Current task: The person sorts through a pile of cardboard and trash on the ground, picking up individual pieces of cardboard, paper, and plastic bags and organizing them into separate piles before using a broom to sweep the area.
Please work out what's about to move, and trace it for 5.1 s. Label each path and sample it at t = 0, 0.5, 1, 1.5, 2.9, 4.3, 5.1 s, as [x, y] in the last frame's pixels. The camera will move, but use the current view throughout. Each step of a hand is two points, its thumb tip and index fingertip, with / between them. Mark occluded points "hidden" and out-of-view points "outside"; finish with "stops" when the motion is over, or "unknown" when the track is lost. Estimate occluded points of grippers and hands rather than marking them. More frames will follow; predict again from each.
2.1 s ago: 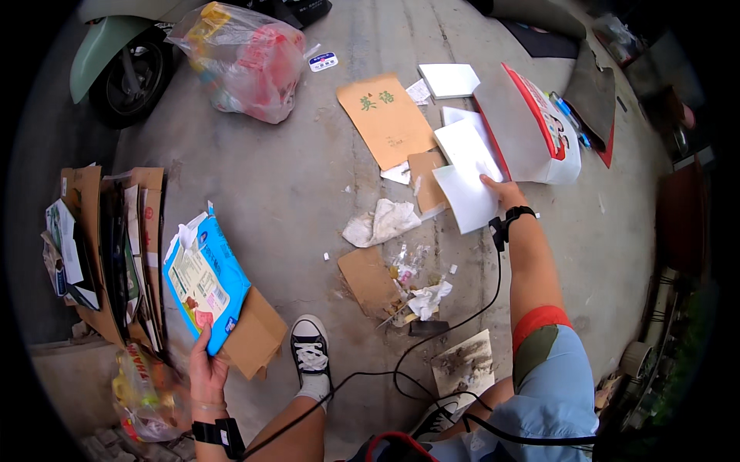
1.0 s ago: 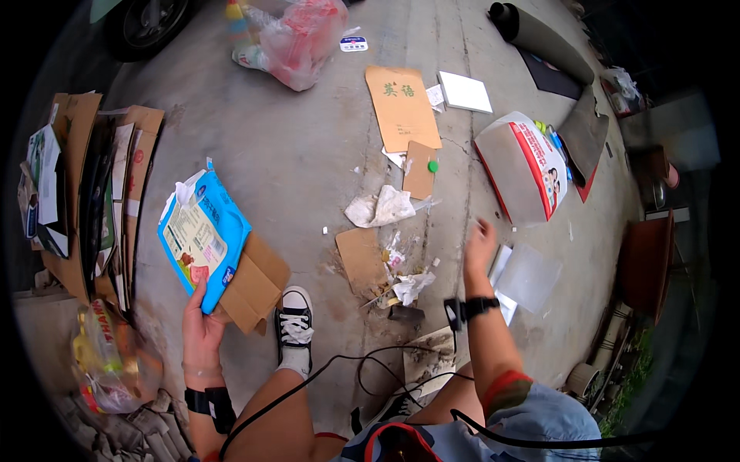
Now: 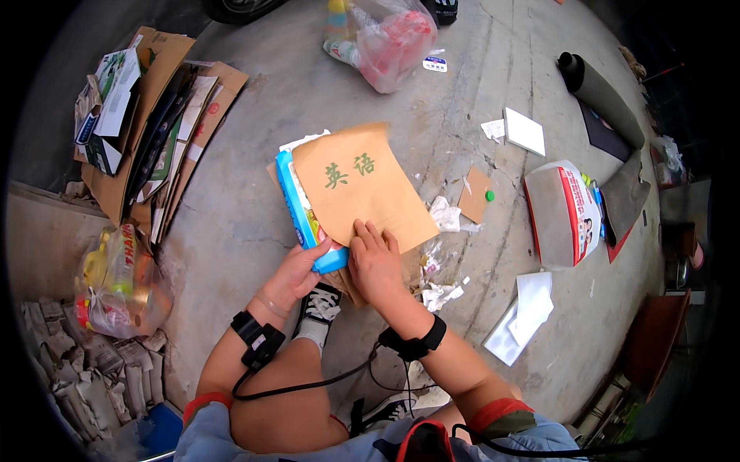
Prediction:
blue wipes packet with cardboard: [303, 214] [216, 188] [217, 184] [283, 155] [54, 141] hidden hidden
brown paper cover with green characters: [361, 191] [275, 182] [266, 172] [342, 175] hidden [96, 84] [96, 84]
white and red printed shopping bag: [563, 214] [563, 214] [563, 214] [563, 214] [563, 214] [563, 196] [557, 202]
clear plastic bottle with yellow label: hidden hidden hidden hidden hidden [589, 223] [542, 264]
left hand: [326, 239]/[332, 230] [263, 217]/[261, 208] [256, 205]/[254, 199] [309, 220]/[306, 201] [39, 149]/[41, 160] [437, 138]/[443, 133] [524, 247]/[527, 249]
right hand: [355, 252]/[359, 241] [366, 297]/[369, 278] [396, 319]/[399, 317] [444, 244]/[422, 237] [474, 258]/[470, 256] [541, 218]/[543, 223] [507, 295]/[501, 300]

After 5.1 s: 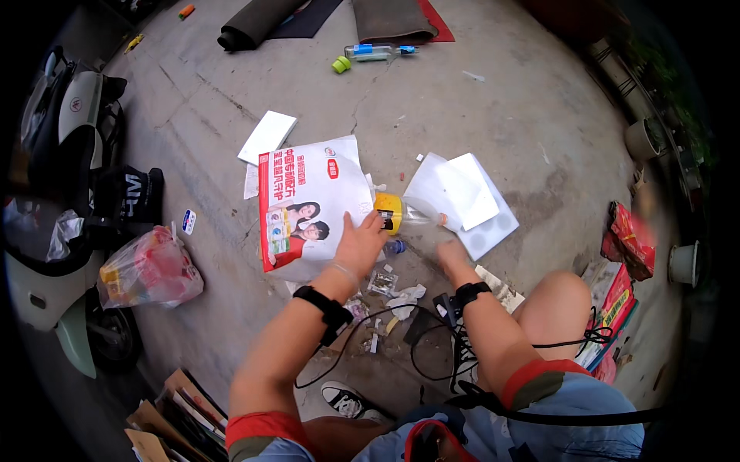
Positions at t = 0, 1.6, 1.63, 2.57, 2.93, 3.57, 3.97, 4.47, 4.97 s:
white and red printed shopping bag: [314, 206] [213, 390] [217, 387] outside outside outside outside outside outside
clear plastic bag of pink and yellow bottles: [150, 269] [150, 269] [150, 269] [150, 269] [150, 269] [150, 269] [150, 269] [150, 269] [160, 283]
clear plastic bottle with yellow label: [405, 215] [212, 400] [215, 395] outside outside outside outside stops
left hand: [369, 244]/[377, 235] [222, 418]/[224, 409] [223, 423]/[225, 414] outside outside outside outside [188, 437]/[184, 436] [129, 313]/[124, 308]
right hand: [443, 235]/[449, 235] [234, 302]/[235, 299] [231, 303]/[233, 298] [241, 426]/[241, 422] [285, 382]/[286, 378] [320, 377]/[321, 374] [324, 379]/[324, 375] [316, 360]/[318, 355] [370, 359]/[371, 354]

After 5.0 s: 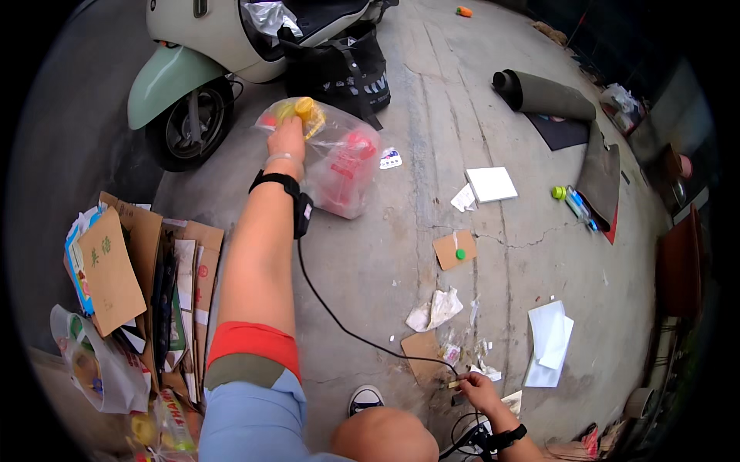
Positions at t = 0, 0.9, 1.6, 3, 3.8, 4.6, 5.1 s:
clear plastic bag of pink and yellow bottles: [330, 154] hidden outside hidden hidden hidden hidden
right hand: [460, 382]/[457, 379] [437, 371]/[431, 370] [420, 364]/[415, 362] [582, 308]/[581, 306] outside unknown

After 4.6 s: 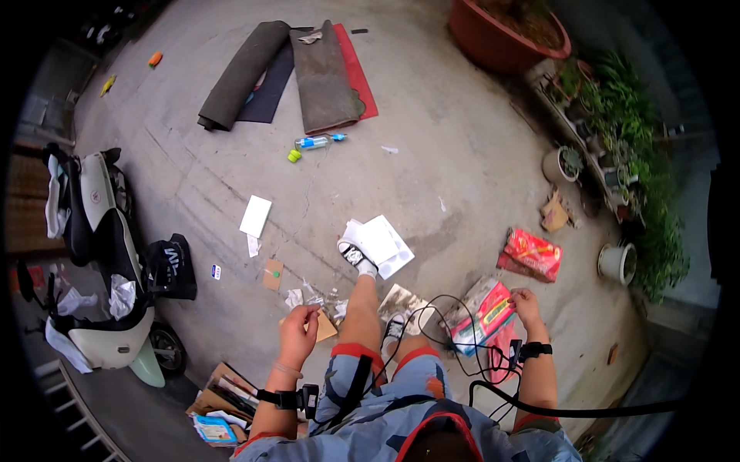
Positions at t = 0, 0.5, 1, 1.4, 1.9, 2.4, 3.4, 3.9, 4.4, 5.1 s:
clear bottle with blue label: [317, 142] [317, 142] [317, 142] [317, 142] [317, 142] [302, 134] [297, 102] [415, 1] outside outside
lime green plastic cap: [294, 155] [294, 155] [294, 155] [294, 155] [294, 155] [294, 155] [327, 107] [459, 13] outside outside
left hand: [312, 314]/[314, 311] [265, 242]/[264, 239] [309, 250]/[313, 254] [369, 232]/[373, 234] [424, 225]/[429, 227] [420, 187]/[425, 188] [444, 200]/[447, 201] [352, 224]/[362, 225] [315, 70]/[318, 75] [306, 51]/[310, 54]
right hand: [512, 295]/[509, 292] [456, 135]/[454, 137] [439, 59]/[438, 62] [360, 56]/[360, 60] [350, 119]/[350, 120] [335, 138]/[337, 135] [332, 107]/[334, 104] [456, 16]/[458, 16] outside outside

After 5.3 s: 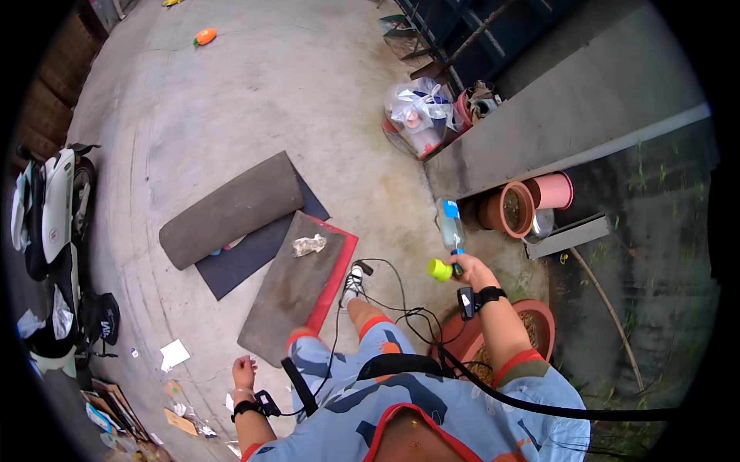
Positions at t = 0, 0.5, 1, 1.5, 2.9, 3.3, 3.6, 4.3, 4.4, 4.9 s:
clear bottle with blue label: [451, 224] [451, 102] [436, 71] [424, 74] [422, 71] hidden hidden hidden hidden hidden
lime green plastic cap: [439, 270] [426, 120] [412, 81] [409, 70] hidden hidden hidden hidden hidden hidden
left hand: [246, 357]/[248, 359] [271, 280]/[270, 285] [318, 98]/[316, 102] [344, 93]/[343, 97] [380, 160]/[377, 164] [437, 266]/[436, 267] [449, 276]/[450, 276] [467, 270]/[466, 266] [458, 307]/[457, 303] [382, 415]/[380, 414]
right hand: [444, 262]/[446, 261] [433, 121]/[435, 123] [415, 81]/[417, 84] [430, 88]/[436, 92] [440, 86]/[441, 88] [453, 80]/[454, 80] [414, 62]/[415, 60] [310, 78]/[306, 79] [327, 92]/[318, 94] [310, 181]/[304, 182]

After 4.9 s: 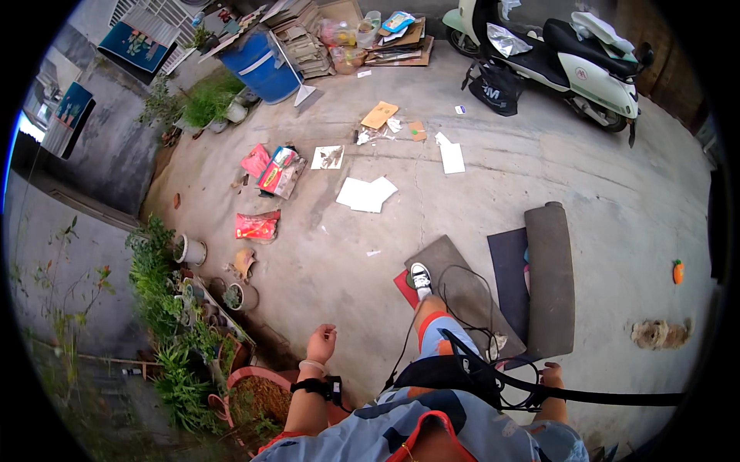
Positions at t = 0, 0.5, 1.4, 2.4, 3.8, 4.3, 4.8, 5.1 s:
brown paper cover with green characters: [379, 114] [379, 114] [379, 114] [379, 114] [379, 114] [379, 114] [356, 114] [351, 67]
grey broom with long handle: [306, 96] [306, 96] [306, 96] [306, 96] [367, 80] [367, 88] [379, 162] [398, 114]
small brown cardboard rectangle: [417, 131] [417, 131] [417, 131] [417, 131] [417, 131] [417, 131] [402, 106] [386, 59]
left hand: [333, 332]/[333, 329] [301, 311]/[303, 311] [245, 164]/[247, 166] [277, 52]/[274, 51] [294, 53]/[296, 54] [297, 46]/[299, 47] stops
right hand: [545, 370]/[545, 363] [532, 244]/[532, 243] [419, 135]/[421, 136] [321, 34]/[323, 37] [325, 50]/[327, 53] [325, 72]/[331, 69] [305, 100]/[313, 103] [316, 68]/[324, 68]

